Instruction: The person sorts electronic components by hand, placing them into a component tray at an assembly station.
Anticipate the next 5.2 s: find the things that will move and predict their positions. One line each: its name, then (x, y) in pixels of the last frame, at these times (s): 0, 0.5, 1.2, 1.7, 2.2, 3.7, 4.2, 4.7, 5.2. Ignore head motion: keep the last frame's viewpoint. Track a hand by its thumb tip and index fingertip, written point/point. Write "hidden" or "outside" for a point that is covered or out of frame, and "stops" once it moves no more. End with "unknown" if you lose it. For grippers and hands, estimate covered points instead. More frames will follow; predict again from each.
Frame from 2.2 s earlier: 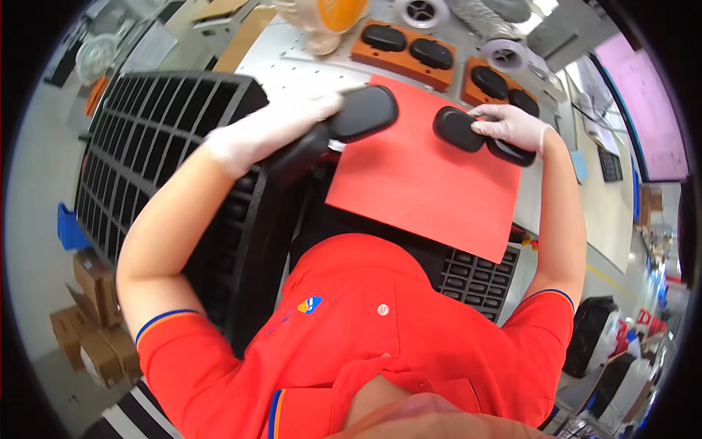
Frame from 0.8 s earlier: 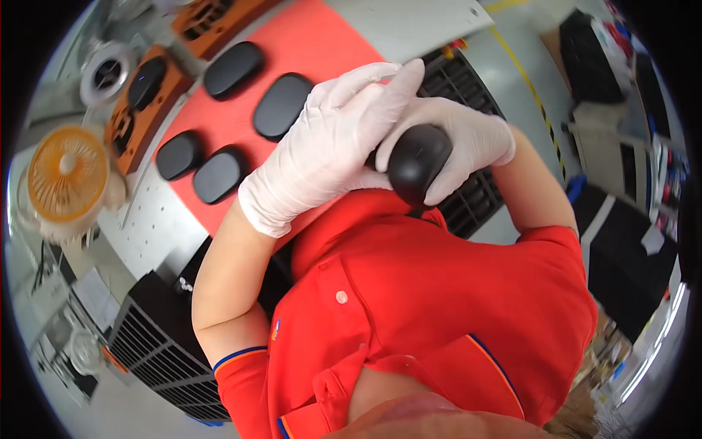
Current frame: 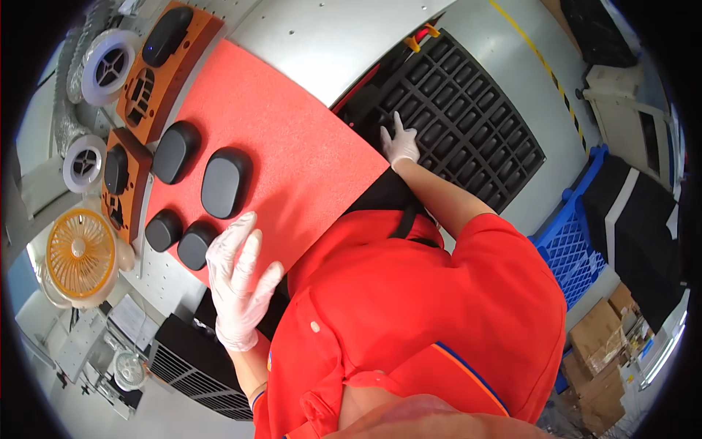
black oval case: (167, 35) (167, 35) (167, 35) (167, 35) (133, 66) hidden hidden hidden hidden
black oval case: (163, 230) (170, 229) (135, 204) (118, 190) (113, 206) stops
black oval case: (197, 245) (197, 245) (197, 245) (197, 245) (197, 245) (207, 225) (129, 144) (131, 147) hidden
black oval case: (175, 151) (175, 151) (181, 152) (140, 103) (140, 94) stops
black oval case: (226, 182) (226, 182) (226, 182) (226, 182) (226, 182) (226, 182) (226, 182) (180, 31) hidden
left hand: (283, 265)/(262, 229) (172, 225)/(149, 202) (126, 176)/(111, 162) (132, 178)/(103, 170) (139, 169)/(103, 151) (232, 223)/(189, 195) (139, 136)/(118, 124) (148, 127)/(114, 122) (140, 136)/(104, 130)
right hand: (378, 132)/(392, 116) (412, 118)/(405, 117) (196, 162)/(164, 139) (154, 107)/(123, 94) (154, 88)/(143, 64) (404, 176)/(396, 159) (315, 104)/(287, 92) (184, 34)/(153, 20) (184, 20)/(152, 15)

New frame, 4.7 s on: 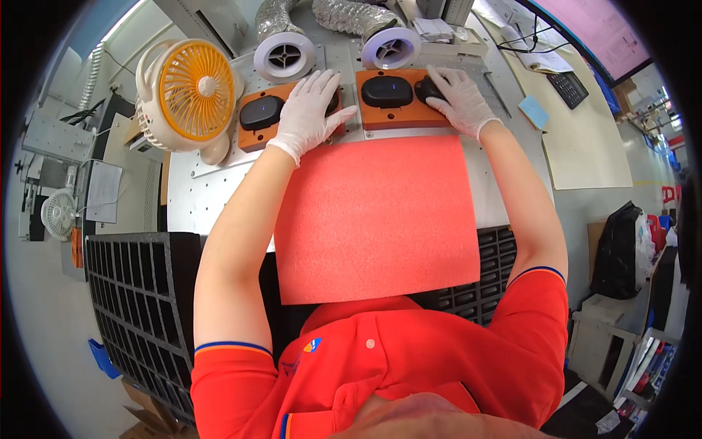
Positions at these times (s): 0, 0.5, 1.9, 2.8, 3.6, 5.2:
black oval case: (329, 102) hidden (309, 99) stops
black oval case: hidden hidden (181, 410) (154, 397) (296, 173) (296, 173)
black oval case: hidden hidden (193, 422) (185, 422) (330, 225) (319, 217)
black oval case: hidden hidden (175, 388) (299, 254) (384, 154) (384, 154)
black oval case: hidden hidden hidden (354, 267) (391, 220) (399, 210)
left hand: (352, 109)/(337, 72) (382, 119)/(361, 77) (161, 393)/(169, 396) (155, 406)/(160, 397) (349, 195)/(348, 190) (409, 318)/(442, 301)
right hand: (431, 96)/(429, 64) (435, 87)/(427, 57) (181, 387)/(173, 372) (307, 269)/(300, 248) (365, 200)/(359, 194) (422, 321)/(428, 330)

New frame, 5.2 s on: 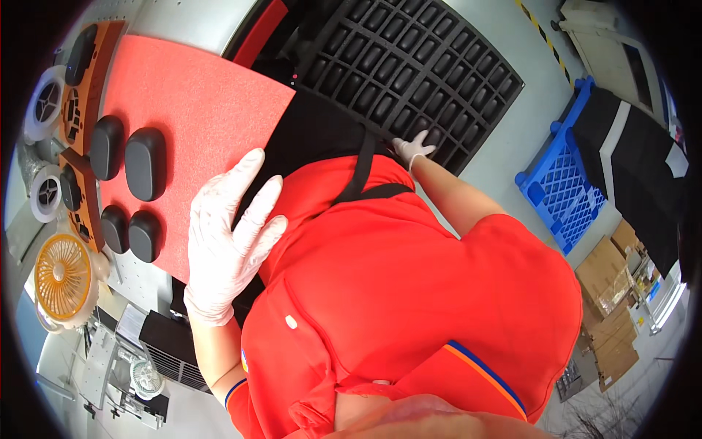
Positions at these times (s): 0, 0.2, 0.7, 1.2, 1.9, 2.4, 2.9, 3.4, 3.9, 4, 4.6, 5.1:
black oval case: (80, 54) (80, 54) (80, 54) (80, 54) (73, 101) hidden hidden hidden hidden hidden hidden hidden
black oval case: (115, 228) (115, 228) (78, 234) (80, 212) (78, 228) stops
black oval case: (145, 235) (145, 235) (145, 235) (145, 235) (145, 235) (145, 235) (145, 235) (139, 229) (111, 195) (73, 180) (80, 164) (67, 221)
black oval case: (106, 147) (106, 147) (106, 147) (71, 125) stops
black oval case: (145, 164) (145, 164) (145, 164) (145, 164) (145, 164) (145, 164) (145, 164) (145, 164) (145, 164) (145, 164) (78, 64) (45, 144)
left hand: (275, 221)/(275, 176) (199, 227)/(180, 186) (87, 219)/(65, 219) (89, 194)/(67, 195) (105, 186)/(54, 181) (287, 190)/(297, 146) (254, 234)/(255, 202) (173, 222)/(131, 215) (122, 193)/(93, 182) (89, 176)/(60, 171) (89, 148)/(62, 150) (108, 288)/(75, 279)
right hand: (397, 131)/(415, 133) (397, 143)/(400, 132) (132, 75)/(115, 75) (81, 124)/(55, 131) (99, 120)/(68, 107) (442, 129)/(458, 128) (431, 154)/(460, 155) (431, 142)/(456, 137) (212, 11)/(193, 3) (166, 149)/(127, 147) (95, 61)/(68, 58) unknown

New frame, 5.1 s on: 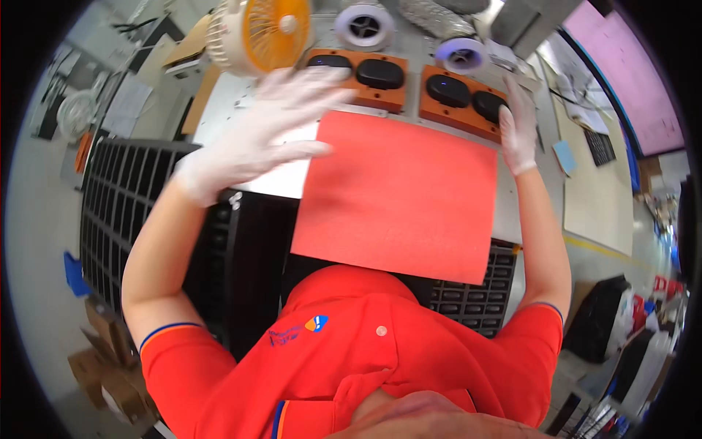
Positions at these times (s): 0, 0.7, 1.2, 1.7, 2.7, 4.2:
black foam grid tray: (132, 219) (117, 251) (600, 312) (465, 319) (467, 304) (467, 304)
left hand: (312, 132)/(318, 75) (122, 272)/(89, 260) (364, 181)/(392, 171) (405, 177)/(420, 172) (250, 300)/(244, 276) (186, 241)/(184, 221)
right hand: (494, 107)/(499, 77) (149, 181)/(155, 107) (592, 377)/(609, 349) (420, 300)/(437, 295) (552, 247)/(557, 227) (238, 261)/(238, 237)

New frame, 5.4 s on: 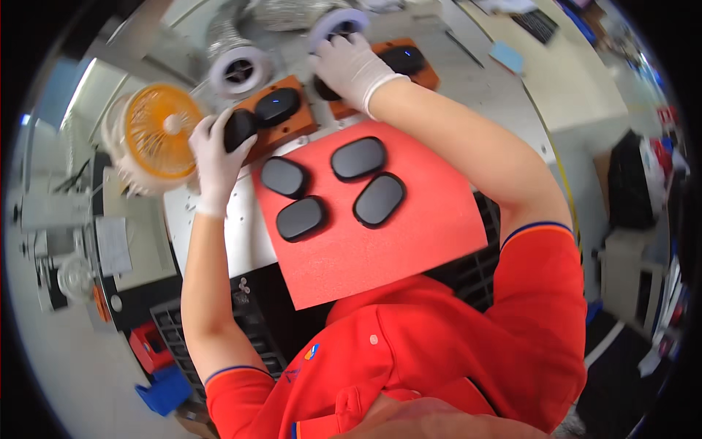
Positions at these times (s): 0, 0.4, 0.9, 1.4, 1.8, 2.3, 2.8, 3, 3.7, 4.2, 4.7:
black oval case: (239, 130) (460, 256) hidden hidden hidden hidden hidden hidden hidden hidden hidden
black oval case: (276, 106) (276, 106) (276, 106) (276, 106) (276, 106) (276, 106) (271, 105) (300, 124) hidden hidden hidden
black oval case: (328, 86) (474, 282) hidden hidden hidden hidden hidden hidden hidden hidden hidden
black oval case: (400, 60) (400, 60) (400, 60) (400, 60) (400, 60) (400, 60) (384, 57) (411, 72) hidden hidden hidden
black oval case: (284, 177) (284, 177) (284, 177) (282, 179) (237, 127) (241, 127) (224, 135) stops
black oval case: (302, 218) (302, 218) (302, 218) (302, 218) (302, 218) (302, 218) (302, 218) (302, 218) (302, 218) (312, 192) (284, 105)
black oval case: (358, 158) (358, 158) (358, 158) (358, 158) (347, 159) (328, 76) (338, 73) stops
black oval case: (378, 200) (378, 200) (378, 200) (378, 200) (378, 200) (378, 200) (378, 200) (378, 200) (378, 200) (378, 200) (368, 158)
left hand: (251, 141)/(232, 112) (439, 285)/(470, 264) (385, 265)/(408, 230) (295, 189)/(291, 150) (247, 120)/(242, 97) (260, 125)/(244, 96) (277, 116)/(265, 84) (317, 142)/(315, 102) (406, 283)/(435, 259) (314, 207)/(311, 165) (302, 112)/(286, 80)
right hand: (336, 88)/(320, 66) (463, 299)/(451, 268) (532, 223)/(550, 232) (549, 160)/(553, 150) (345, 164)/(330, 133) (330, 84)/(314, 56) (390, 70)/(374, 30) (412, 101)/(405, 64) (517, 243)/(525, 254) (539, 215)/(544, 209) (380, 170)/(353, 133)

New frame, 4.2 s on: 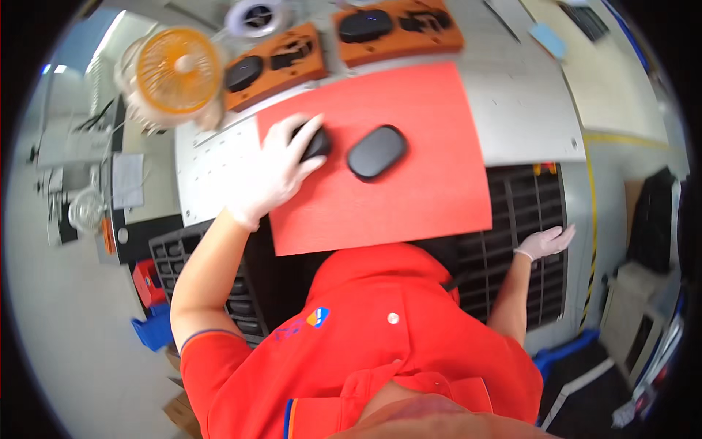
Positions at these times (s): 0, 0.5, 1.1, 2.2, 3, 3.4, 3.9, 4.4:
black oval case: (313, 143) (301, 55) (283, 57) stops
black oval case: (365, 25) (365, 25) (365, 25) (365, 25) (365, 25) (365, 25) (365, 25) (343, 35)
black oval case: (376, 153) (376, 116) (400, 16) (415, 19) stops
black oval case: hidden hidden hidden hidden (175, 250) (152, 278) (309, 118) (303, 121)
black oval case: hidden hidden hidden hidden hidden (178, 300) (277, 158) (319, 181)
black oval case: hidden hidden hidden hidden hidden (171, 254) (378, 99) (372, 109)
black oval case: hidden hidden hidden hidden (207, 233) (273, 186) (449, 98) (403, 161)
left hand: (313, 158)/(315, 116) (319, 64)/(306, 32) (314, 61)/(292, 28) (174, 240)/(172, 236) (176, 274)/(175, 258) (153, 281)/(149, 273) (290, 118)/(289, 108) (262, 81)/(245, 57)
right hand: (558, 222)/(565, 217) (388, 131)/(363, 88) (403, 26)/outside (188, 247)/(179, 232) (203, 263)/(200, 255) (180, 258)/(182, 238) (377, 86)/(388, 78) (372, 43)/(322, 14)

